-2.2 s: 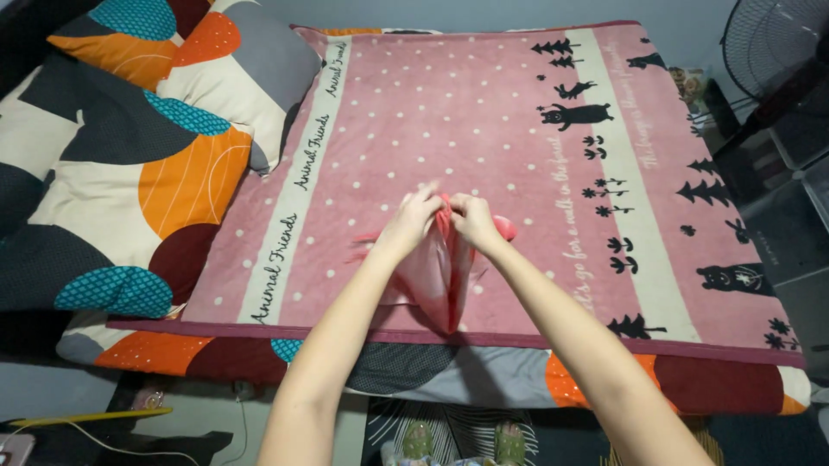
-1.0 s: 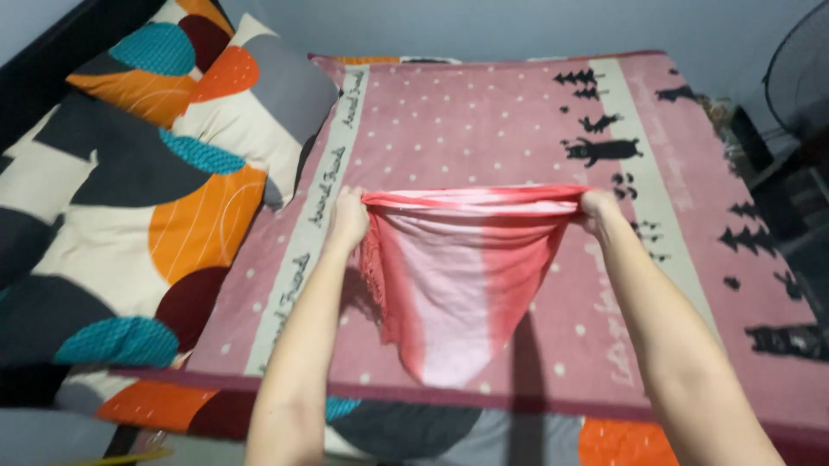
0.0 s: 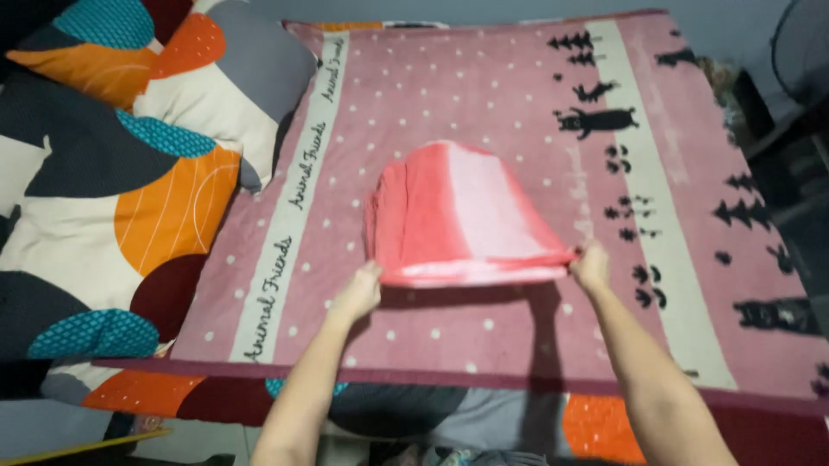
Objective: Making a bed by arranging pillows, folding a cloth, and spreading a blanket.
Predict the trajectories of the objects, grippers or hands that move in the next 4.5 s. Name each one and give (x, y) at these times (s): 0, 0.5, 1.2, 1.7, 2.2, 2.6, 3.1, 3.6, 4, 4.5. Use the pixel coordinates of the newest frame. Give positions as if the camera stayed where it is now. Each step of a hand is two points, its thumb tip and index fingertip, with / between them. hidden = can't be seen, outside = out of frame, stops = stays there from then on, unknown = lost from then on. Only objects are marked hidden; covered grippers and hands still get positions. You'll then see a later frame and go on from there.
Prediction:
coral and white fringed scarf: (460, 223) (448, 282) (453, 238) (448, 245) (497, 236) (484, 225) (365, 298) (212, 404) (139, 387) (36, 298)
left hand: (374, 281)/(381, 273) (370, 346)/(371, 344) (395, 228)/(384, 210) (414, 255)/(395, 252) (510, 282)/(511, 255) (483, 282)/(444, 248) (325, 319)/(313, 314) (152, 399)/(138, 384) (106, 334)/(95, 312) outside
right hand: (569, 257)/(570, 254) (557, 347)/(552, 352) (512, 216)/(523, 198) (503, 264)/(516, 261) (525, 247)/(517, 260) (484, 244)/(508, 212) (395, 266)/(385, 266) (262, 409)/(261, 341) (140, 340)/(138, 320) (19, 231)/(1, 212)

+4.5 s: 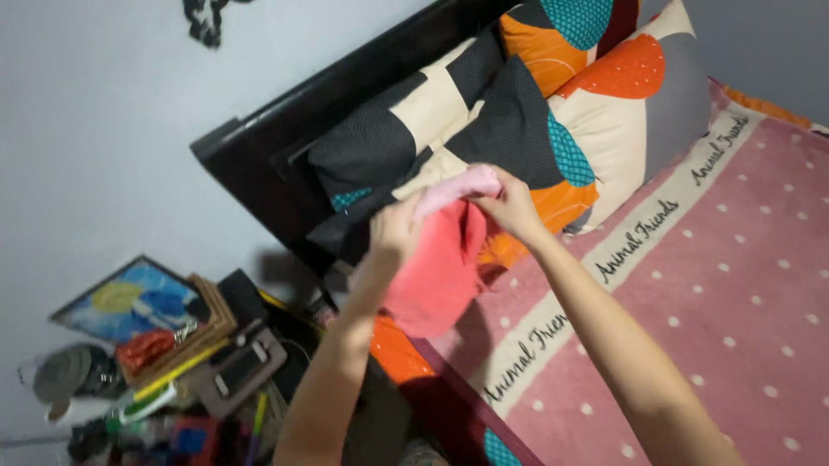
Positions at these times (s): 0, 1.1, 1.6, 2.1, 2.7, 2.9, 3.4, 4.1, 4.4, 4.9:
coral and white fringed scarf: (438, 259) (475, 157) hidden hidden hidden hidden hidden hidden hidden hidden
black, cream and orange patterned pillow: (486, 149) (513, 251) (484, 224) (468, 198) (469, 209) (498, 157) stops
left hand: (420, 213)/(423, 189) (484, 98)/(479, 92) (470, 197)/(456, 183) (399, 194)/(396, 198) (402, 203)/(395, 214) (405, 189)/(399, 172) (649, 409)/(677, 394) outside unknown
right hand: (471, 196)/(469, 170) (526, 259)/(536, 262) (482, 198)/(483, 194) (479, 212)/(515, 213) (440, 208)/(458, 189) (461, 231)/(477, 215) outside outside outside outside

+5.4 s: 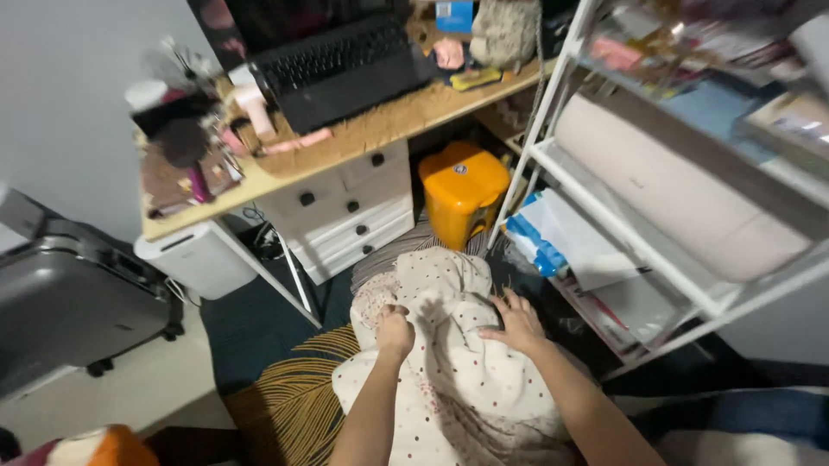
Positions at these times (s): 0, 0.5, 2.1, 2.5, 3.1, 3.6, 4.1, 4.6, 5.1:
white polka-dot blanket: (453, 369) (457, 377) hidden outside outside outside outside hidden hidden
left hand: (407, 323)/(407, 310) (450, 391)/(451, 358) unknown
right hand: (480, 332)/(493, 292) (485, 389)/(488, 347) unknown

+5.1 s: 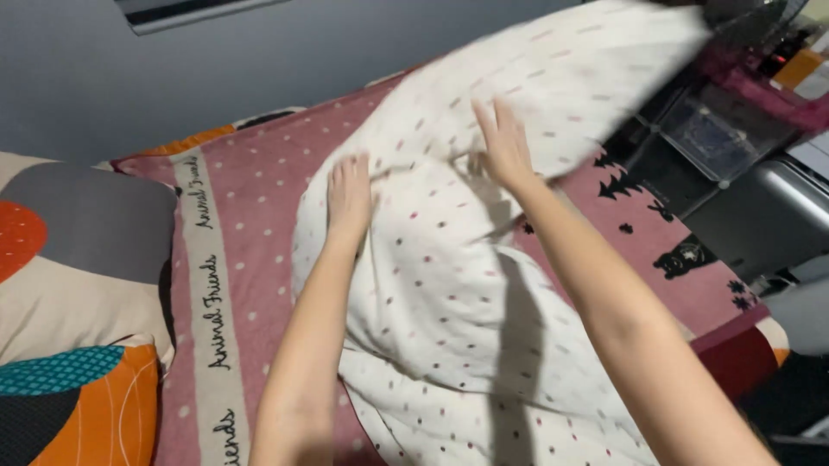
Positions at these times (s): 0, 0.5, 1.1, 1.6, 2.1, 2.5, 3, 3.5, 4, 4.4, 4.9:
white polka-dot blanket: (460, 252) (444, 312) (444, 312) (469, 326) (635, 385) (505, 335) outside stops
left hand: (372, 191)/(364, 158) (483, 347)/(480, 306) (544, 451)/(555, 422) (601, 414)/(617, 390) (600, 209)/(614, 168) (415, 318)/(418, 291) outside/(357, 443) outside outside outside outside
right hand: (486, 152)/(479, 107) (569, 334)/(569, 309) (595, 439)/(593, 396) (623, 425)/(619, 420) (695, 129)/(695, 113) (527, 250)/(533, 219) (422, 414)/(414, 392) outside outside outside outside

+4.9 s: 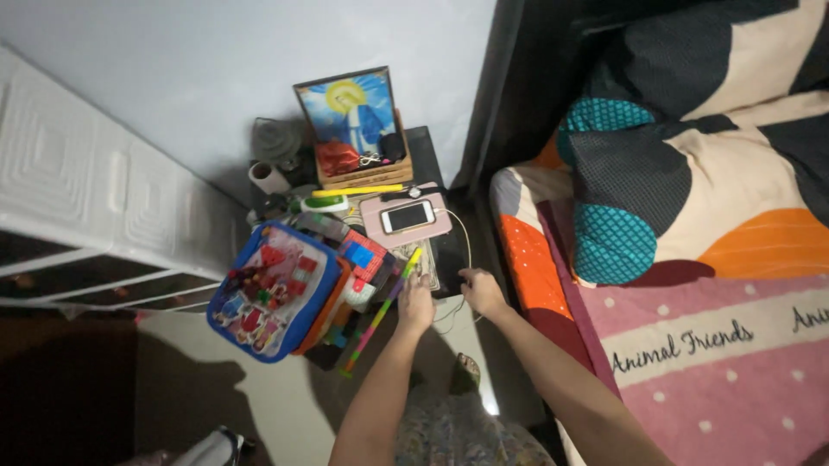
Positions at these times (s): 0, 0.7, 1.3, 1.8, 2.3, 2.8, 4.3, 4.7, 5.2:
left hand: (430, 298)/(428, 273) (479, 307)/(494, 286) outside/(647, 457) outside outside outside outside outside outside
right hand: (464, 285)/(460, 270) (522, 355)/(528, 341) outside outside outside outside outside outside outside

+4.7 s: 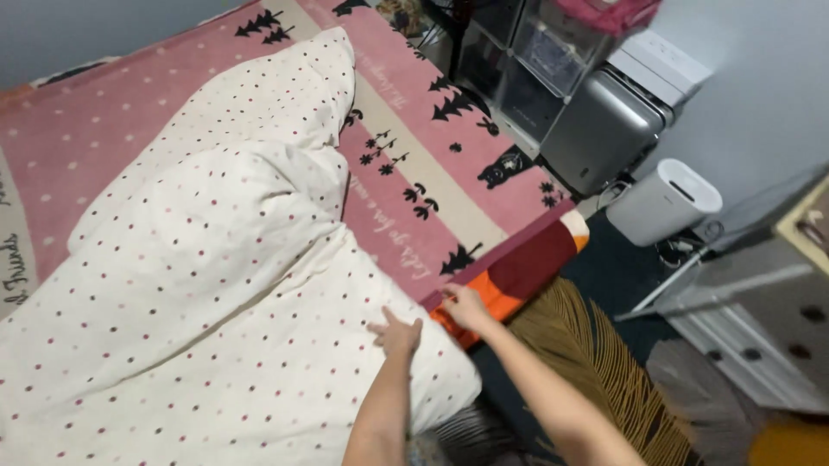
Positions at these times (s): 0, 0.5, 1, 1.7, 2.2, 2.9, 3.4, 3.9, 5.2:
white polka-dot blanket: (227, 285) (230, 321) (249, 323) (291, 325) (325, 326) (328, 349) (431, 260) (396, 290) (258, 337)
left hand: (422, 322)/(380, 307) (391, 319)/(386, 320) (344, 364)/(345, 339) (409, 325)/(380, 322) (497, 334)/(472, 330) outside/(524, 448) (649, 271)/(623, 229) (582, 301)/(561, 276) outside
right hand: (443, 301)/(441, 289) (440, 286)/(431, 282) (411, 362)/(399, 362) (498, 229)/(467, 236) (524, 277)/(490, 289) (436, 214)/(411, 197) (603, 104)/(594, 68) (560, 201)/(548, 195) outside

